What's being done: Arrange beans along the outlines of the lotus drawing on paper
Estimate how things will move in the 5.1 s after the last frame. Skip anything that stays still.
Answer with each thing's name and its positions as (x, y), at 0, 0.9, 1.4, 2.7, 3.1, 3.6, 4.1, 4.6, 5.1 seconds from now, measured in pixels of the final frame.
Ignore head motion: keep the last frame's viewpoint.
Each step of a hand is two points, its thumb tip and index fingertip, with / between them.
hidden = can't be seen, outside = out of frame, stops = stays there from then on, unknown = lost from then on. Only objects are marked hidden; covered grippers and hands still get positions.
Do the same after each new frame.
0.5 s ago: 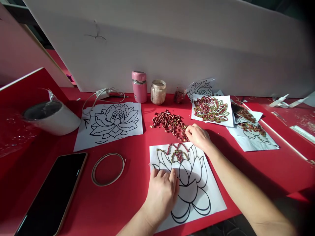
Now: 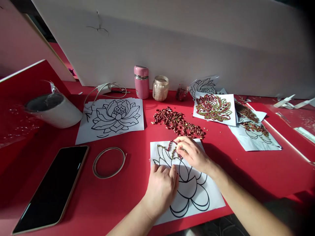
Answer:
small dried bean: hidden hidden hidden hidden (184, 130) (192, 127) (177, 156) (177, 156) (175, 154)
right hand: (180, 149)/(179, 151) (184, 149)/(181, 148) (193, 130)/(191, 130) (188, 134)/(187, 135) (186, 129)/(186, 132) (193, 127)/(193, 129) (180, 157)/(178, 159) (181, 156)/(177, 157) (179, 154)/(176, 150)

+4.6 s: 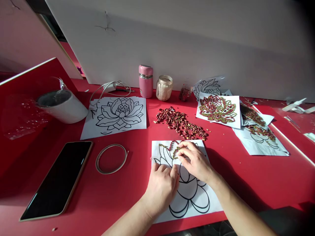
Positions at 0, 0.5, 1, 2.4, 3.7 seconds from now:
small dried bean: hidden hidden (197, 135) (180, 158) hidden
right hand: (182, 156)/(178, 157) (180, 154)/(177, 150) (200, 137)/(196, 134) (184, 160)/(183, 161) (187, 154)/(186, 149)

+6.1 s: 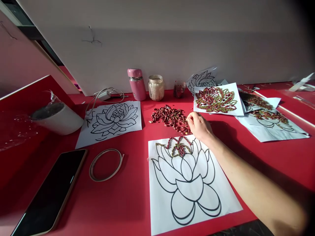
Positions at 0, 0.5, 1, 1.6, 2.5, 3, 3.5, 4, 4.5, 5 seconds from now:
small dried bean: (187, 119) (189, 118) (181, 132) (173, 146) (171, 149) (173, 146) (170, 146) hidden hidden hidden
small dried bean: hidden hidden hidden hidden hidden hidden hidden (188, 119) (180, 120) (175, 140)
right hand: (189, 119)/(188, 120) (190, 118)/(191, 121) (183, 132)/(185, 135) (175, 147)/(175, 148) (173, 149)/(173, 151) (176, 146)/(176, 147) (173, 147)/(173, 147) (190, 120)/(188, 121) (182, 118)/(182, 121) (178, 140)/(178, 142)

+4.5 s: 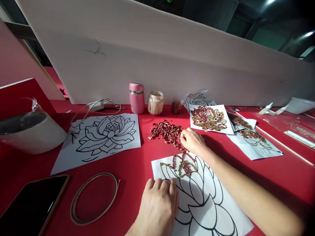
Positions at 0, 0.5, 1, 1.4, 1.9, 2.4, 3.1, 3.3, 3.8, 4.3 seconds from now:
small dried bean: (181, 138) (182, 161) (177, 172) (176, 172) (178, 168) hidden hidden hidden hidden hidden
small dried bean: hidden hidden hidden hidden hidden hidden (195, 139) (194, 139) (196, 137) (179, 175)
left hand: (174, 190)/(174, 182) (173, 195)/(176, 187) (173, 195)/(175, 191) (174, 194)/(175, 193) (174, 196)/(176, 193) (171, 193)/(176, 190) (171, 191)/(175, 187) (172, 191)/(175, 187) (172, 194)/(176, 189) (172, 194)/(174, 195)
right hand: (183, 136)/(183, 139) (186, 161)/(185, 163) (180, 172)/(179, 174) (179, 172)/(178, 174) (181, 168)/(179, 165) (178, 167)/(175, 162) (197, 141)/(197, 143) (196, 141)/(196, 143) (196, 140)/(195, 142) (182, 174)/(182, 177)

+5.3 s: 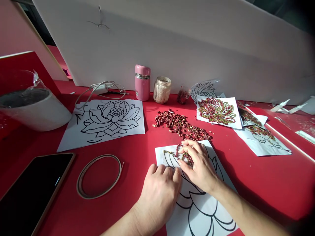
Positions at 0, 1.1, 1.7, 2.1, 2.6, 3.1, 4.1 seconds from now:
small dried bean: hidden (192, 132) (188, 137) (183, 158) (184, 156) hidden hidden
right hand: (183, 160)/(181, 155) (195, 132)/(194, 134) (190, 139)/(190, 141) (186, 159)/(186, 161) (186, 156)/(186, 158) (193, 150)/(192, 152) (206, 161)/(206, 164)

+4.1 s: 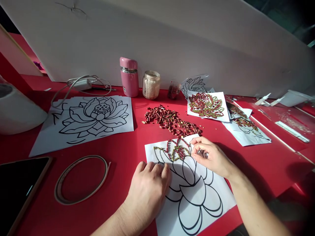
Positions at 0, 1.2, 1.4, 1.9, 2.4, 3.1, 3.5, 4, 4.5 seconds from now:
right hand: (195, 155)/(195, 158) (195, 154)/(196, 153) (193, 156)/(195, 155) (194, 127)/(192, 126) (179, 123)/(178, 123) (170, 121)/(167, 120) (174, 121)/(170, 122) (168, 120)/(167, 122) (175, 122)/(173, 125)

